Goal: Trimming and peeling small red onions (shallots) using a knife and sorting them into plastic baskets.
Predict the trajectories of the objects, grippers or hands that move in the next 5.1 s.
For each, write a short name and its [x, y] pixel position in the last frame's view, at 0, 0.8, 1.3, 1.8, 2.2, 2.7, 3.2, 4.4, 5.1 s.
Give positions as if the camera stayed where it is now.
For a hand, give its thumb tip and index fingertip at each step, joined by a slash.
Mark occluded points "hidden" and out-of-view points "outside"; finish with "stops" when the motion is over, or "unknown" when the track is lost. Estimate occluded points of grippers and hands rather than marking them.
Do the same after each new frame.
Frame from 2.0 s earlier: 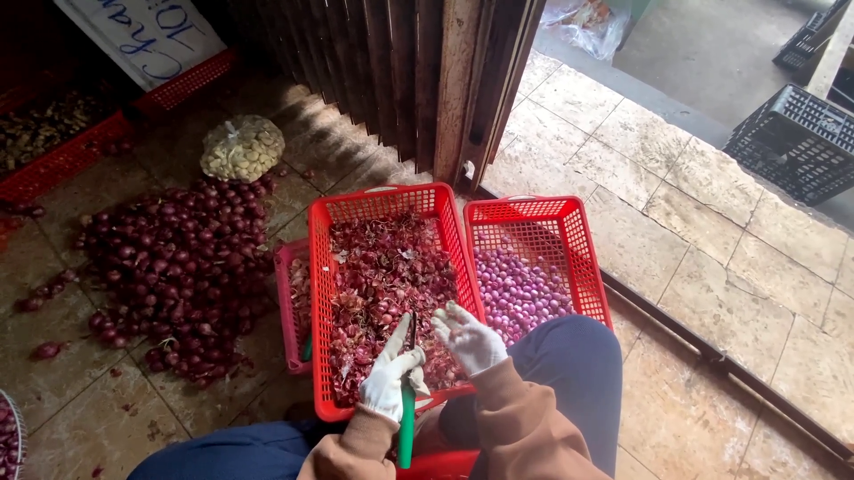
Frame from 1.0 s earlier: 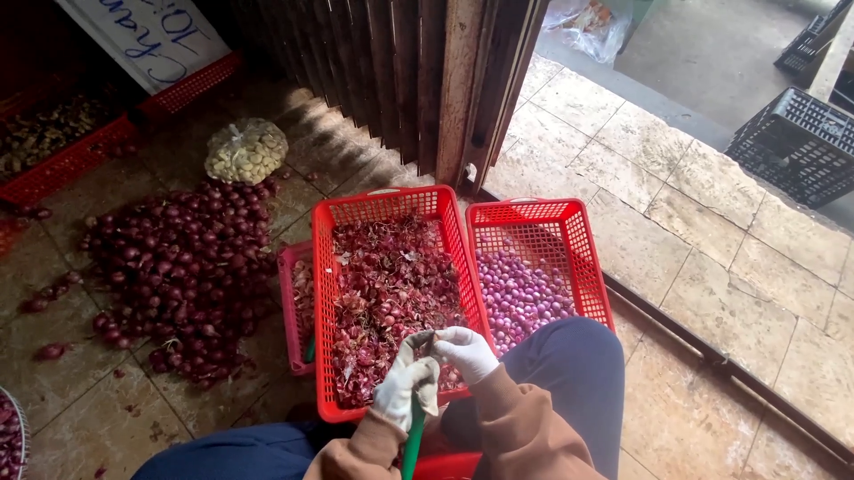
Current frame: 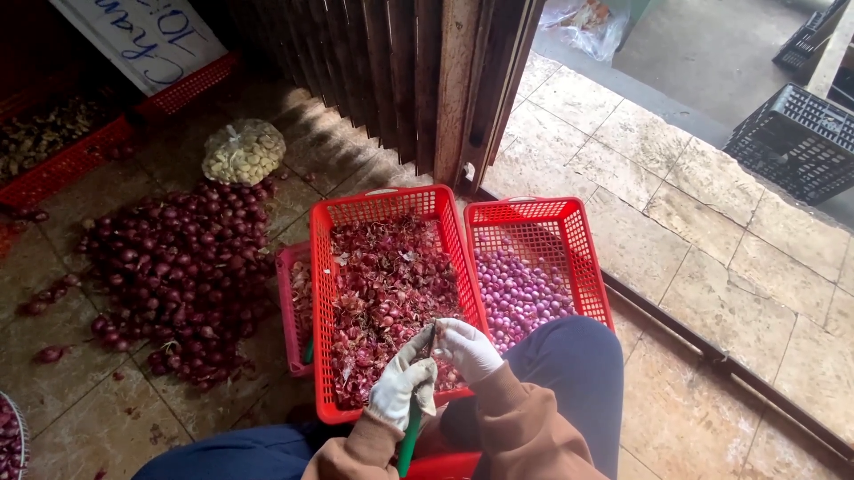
left hand: [434, 364]/[434, 329] [440, 368]/[439, 331] [423, 360]/[423, 322] [429, 363]/[432, 328] [425, 359]/[422, 323] [427, 364]/[419, 320] [420, 357]/[417, 322] [434, 361]/[423, 322] [430, 356]/[426, 327]

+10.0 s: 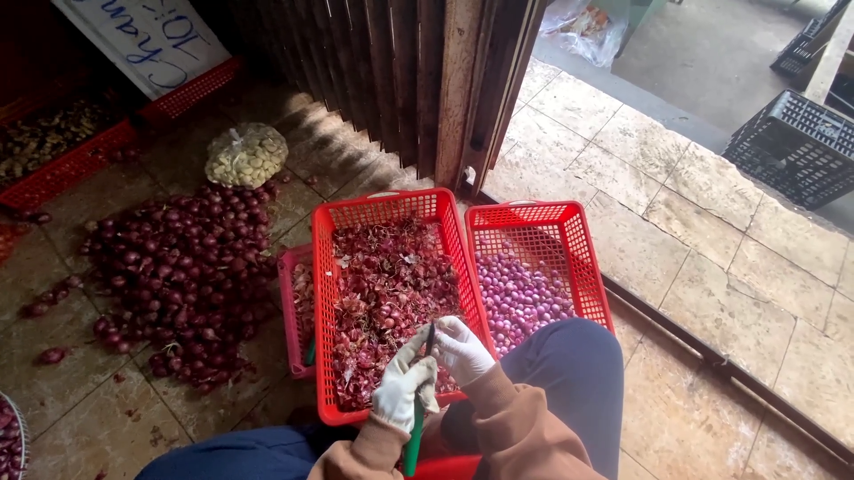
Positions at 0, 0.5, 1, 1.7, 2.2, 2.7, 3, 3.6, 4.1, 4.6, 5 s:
green-handled knife: [420, 397] [413, 400] [413, 401] [412, 396] [412, 397] [418, 399] [410, 396] [405, 389] [401, 386] [411, 395] [416, 393]
left hand: [432, 362]/[431, 328] [427, 364]/[420, 323] [423, 360]/[421, 325] [422, 356]/[417, 322] [420, 357]/[415, 321] [434, 365]/[428, 325] [420, 357]/[409, 320] [410, 359]/[389, 321] [400, 346]/[392, 322] [427, 358]/[416, 321] [433, 363]/[426, 327]
right hand: [437, 337]/[438, 327] [438, 338]/[436, 326] [436, 340]/[435, 327] [434, 337]/[431, 318] [436, 330]/[439, 302] [439, 335]/[437, 321] [459, 319]/[441, 306] [451, 319]/[438, 296] [443, 316]/[431, 306] [439, 324]/[431, 318] [438, 332]/[436, 330]

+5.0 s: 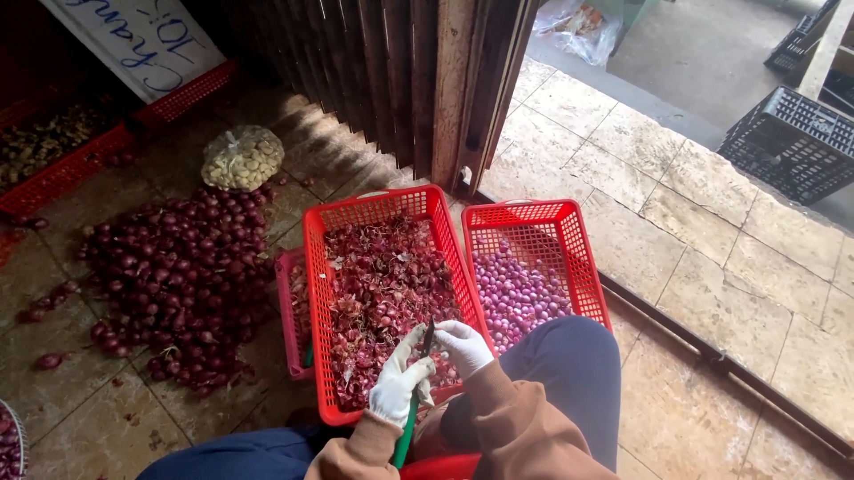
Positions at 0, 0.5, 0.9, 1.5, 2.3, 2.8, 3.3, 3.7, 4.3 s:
right hand: [436, 332]/[435, 330] [430, 339]/[432, 334] [433, 337]/[428, 326] [426, 347]/[428, 335] [427, 347]/[431, 340] [435, 337]/[433, 325] stops

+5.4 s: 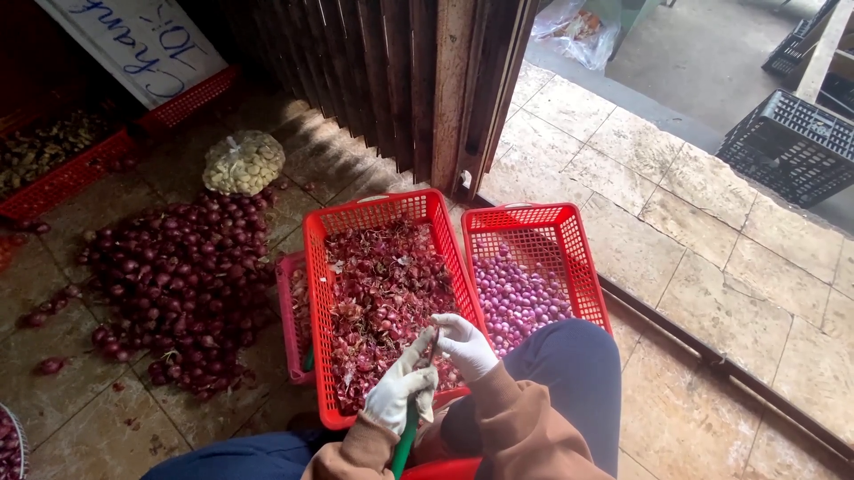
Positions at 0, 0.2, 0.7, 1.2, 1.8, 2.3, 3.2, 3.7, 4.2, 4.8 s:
green-handled knife: [415, 403] [416, 402] [418, 401] [403, 395] [396, 381] [413, 394] [404, 387] [413, 393] [417, 396] [410, 404]
left hand: [432, 371]/[429, 327] [429, 367]/[425, 328] [435, 369]/[428, 329] [408, 357]/[395, 324] [387, 343]/[387, 322] [430, 363]/[425, 326] [421, 358]/[415, 326] [431, 364]/[426, 335] [437, 367]/[430, 326] [421, 357]/[418, 345]
right hand: [435, 339]/[433, 321] [436, 338]/[437, 324] [437, 339]/[439, 331] [464, 309]/[463, 297] [436, 319]/[429, 314] [434, 339]/[435, 334] [432, 342]/[423, 335] [432, 345]/[433, 330] [440, 335]/[433, 327] [425, 356]/[423, 344]

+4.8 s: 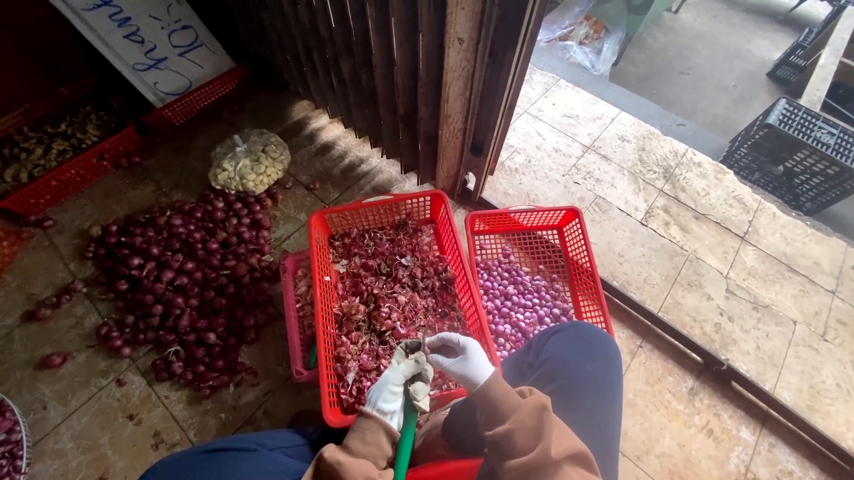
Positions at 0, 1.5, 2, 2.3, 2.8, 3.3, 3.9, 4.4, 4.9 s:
small red shallot: [427, 347] [443, 334] [444, 340] [437, 335] [436, 335] [441, 332] [437, 337] stops
left hand: [422, 358]/[419, 346] [439, 372]/[435, 332] [440, 371]/[436, 333] [419, 363]/[417, 328] [426, 363]/[426, 329] [437, 371]/[436, 331] [433, 368]/[432, 329] stops
right hand: [426, 357]/[424, 346] [443, 342]/[438, 334] [441, 342]/[437, 334] [442, 342]/[437, 326] [438, 339]/[438, 325] [444, 335]/[439, 327] [442, 337]/[441, 329] [440, 338]/[439, 329] [441, 338]/[434, 324]

